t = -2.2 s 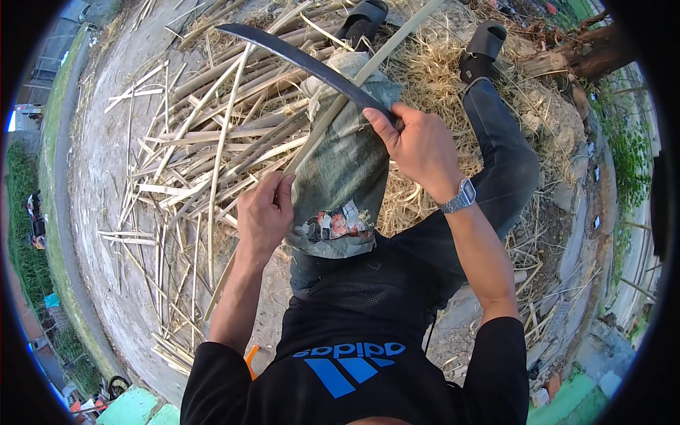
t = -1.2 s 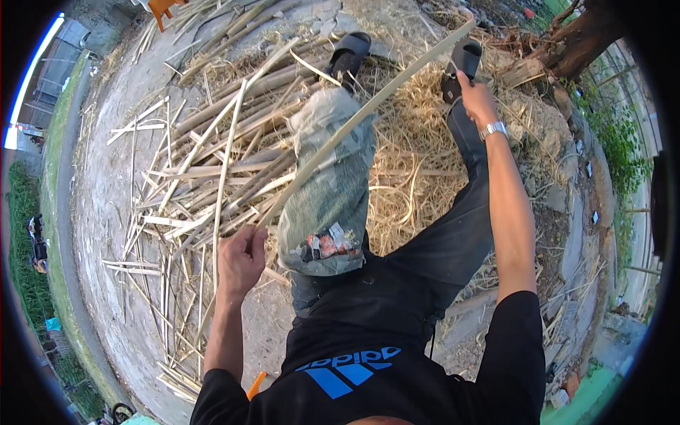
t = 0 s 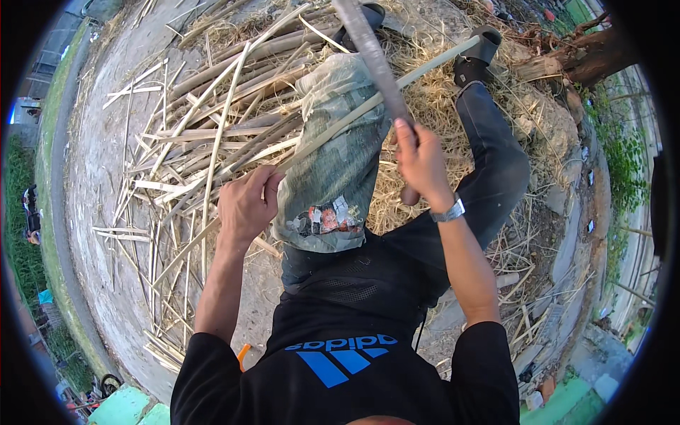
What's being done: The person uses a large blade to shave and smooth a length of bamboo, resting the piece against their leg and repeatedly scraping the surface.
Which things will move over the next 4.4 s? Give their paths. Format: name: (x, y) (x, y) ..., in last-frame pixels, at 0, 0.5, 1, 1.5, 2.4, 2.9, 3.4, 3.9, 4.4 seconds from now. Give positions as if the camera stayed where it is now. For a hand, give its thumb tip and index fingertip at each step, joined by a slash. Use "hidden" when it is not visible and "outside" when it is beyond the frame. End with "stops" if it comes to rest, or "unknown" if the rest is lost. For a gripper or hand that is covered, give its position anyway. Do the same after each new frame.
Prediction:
large machete with wooden handle: (389, 90) (357, 109) (406, 102) (424, 101) (361, 119) (368, 116) (374, 121) (342, 124) (301, 148)
long thin bamboo strip: (308, 149) (311, 147) (302, 153) (308, 147) (317, 146) (311, 152) (317, 159) (318, 160) (327, 146)
left hand: (278, 172)/(272, 172) (281, 173)/(276, 173) (223, 227)/(225, 227) (238, 188)/(240, 179) (251, 182)/(249, 174) (269, 182)/(266, 179) (283, 177)/(279, 171) (283, 179)/(288, 166) (272, 191)/(269, 192)
right hand: (407, 118)/(404, 136) (376, 149)/(377, 167) (415, 129)/(411, 150) (420, 131)/(415, 153) (380, 152)/(380, 175) (389, 148)/(383, 175) (388, 151)/(382, 176) (372, 165)/(370, 186) (354, 196)/(364, 171)

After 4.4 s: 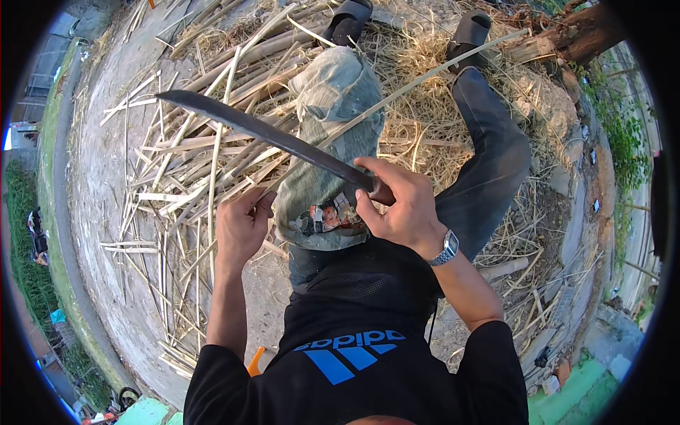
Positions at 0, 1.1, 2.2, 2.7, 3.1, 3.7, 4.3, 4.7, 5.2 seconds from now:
large machete with wooden handle: (297, 148) (413, 65) (619, 172) (643, 156) (532, 69) (329, 112) (398, 55) (526, 96) (533, 96)
long thin bamboo strip: (324, 143) (325, 155) (513, 88) (588, 136) (371, 95) (372, 116) (179, 180) (283, 167) (331, 158)
green cloth sack with printed label: (331, 155) (331, 155) (331, 155) (331, 155) (331, 155) (331, 155) (315, 176) (387, 171) (395, 164)
left hand: (273, 192)/(270, 194) (263, 218)/(260, 218) (339, 215)/(351, 222) (407, 261)/(416, 249) (338, 170)/(351, 183) (346, 146)/(351, 180) (192, 210)/(221, 219) (312, 194)/(298, 205) (349, 201)/(332, 193)
right hand: (354, 191)/(363, 166) (413, 108)/(427, 134) (546, 211)/(541, 207) (508, 232)/(510, 239) (525, 142)/(482, 148) (385, 175)/(398, 162) (353, 165)/(400, 150) (459, 124)/(487, 133) (473, 103)/(497, 117)

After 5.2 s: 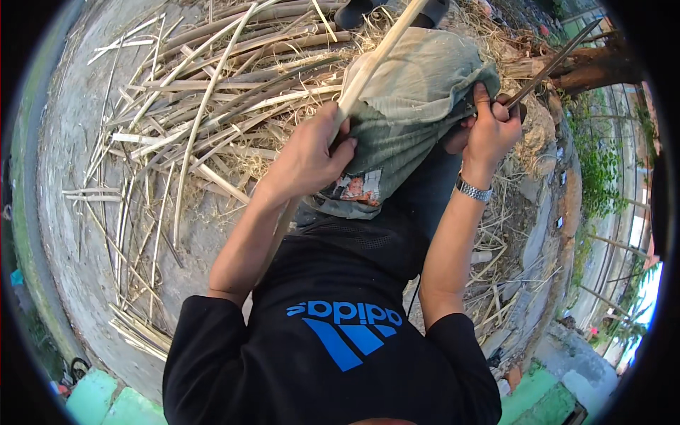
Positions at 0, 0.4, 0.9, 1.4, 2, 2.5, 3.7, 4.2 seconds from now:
large machete with wooden handle: (528, 88) (487, 105) (481, 103) (445, 84) (463, 97) (369, 95) (416, 84) (472, 87)
long thin bamboo strip: (348, 98) (389, 94) (378, 85) (412, 74) (357, 57) (393, 88) (388, 106) (418, 95)
green cloth sack with printed label: (404, 117) (394, 127) (387, 113) (375, 122) (366, 121) stops
left hand: (356, 140)/(341, 130) (370, 145)/(355, 137) (350, 114)/(341, 124) (384, 102)/(377, 88) (343, 72)/(343, 87) (352, 112)/(350, 110) (316, 116)/(297, 125) (358, 98)/(329, 116)
right hand: (478, 82)/(494, 99) (460, 95)/(470, 110) (453, 128)/(456, 135) (414, 114)/(427, 118) (430, 131)/(435, 140) (388, 142)/(399, 138) (430, 109)/(434, 126) (462, 105)/(457, 120)

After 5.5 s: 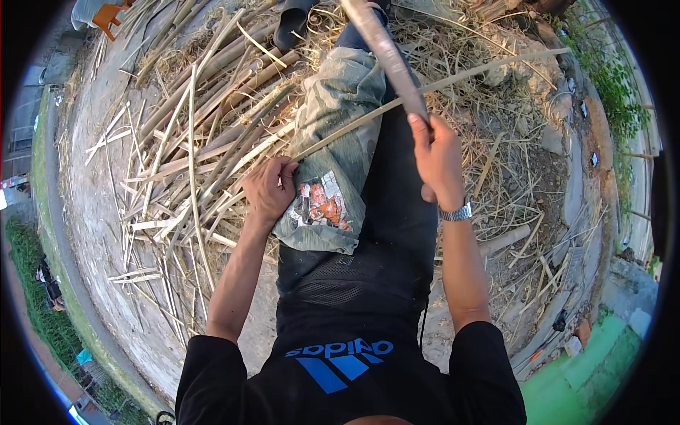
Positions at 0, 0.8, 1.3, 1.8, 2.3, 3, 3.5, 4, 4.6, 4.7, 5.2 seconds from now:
large machete with wooden handle: (406, 90) (450, 75) (407, 67) (439, 109) (403, 92) (324, 93) (368, 41) (400, 27) (314, 131) (322, 104) (364, 46)
long thin bamboo strip: (367, 118) (362, 103) (248, 39) (296, 119) (347, 107) (335, 107) (315, 123) (297, 142) (305, 157) (304, 161) (304, 173)
left hand: (293, 158)/(288, 160) (289, 144)/(286, 145) (344, 102)/(346, 85) (272, 121)/(246, 88) (315, 145)/(305, 160) (315, 127)/(312, 152) (289, 143)/(286, 169) (257, 187)/(255, 208) (291, 173)/(286, 178) (293, 171)/(286, 177) (296, 179)/(290, 186)
right hand: (411, 115)/(416, 130) (431, 114)/(426, 132) (378, 131)/(385, 115) (446, 154)/(453, 148) (400, 125)/(414, 125) (369, 111)/(397, 120) (394, 70)/(415, 89) (424, 54)/(441, 80) (351, 148)/(380, 152) (360, 128)/(387, 135) (388, 82)/(415, 100)

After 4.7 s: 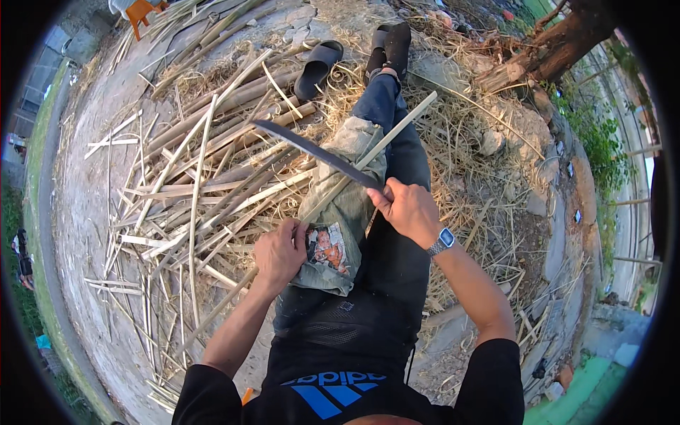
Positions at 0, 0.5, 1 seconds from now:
large machete with wooden handle: (338, 165) (381, 115) (478, 114)
long thin bamboo strip: (313, 215) (313, 226) (286, 223)
left hand: (303, 222)/(295, 227) (305, 231)/(297, 236) (255, 251)/(252, 254)
right hand: (369, 192)/(391, 199) (398, 152)/(418, 169) (482, 130)/(483, 153)

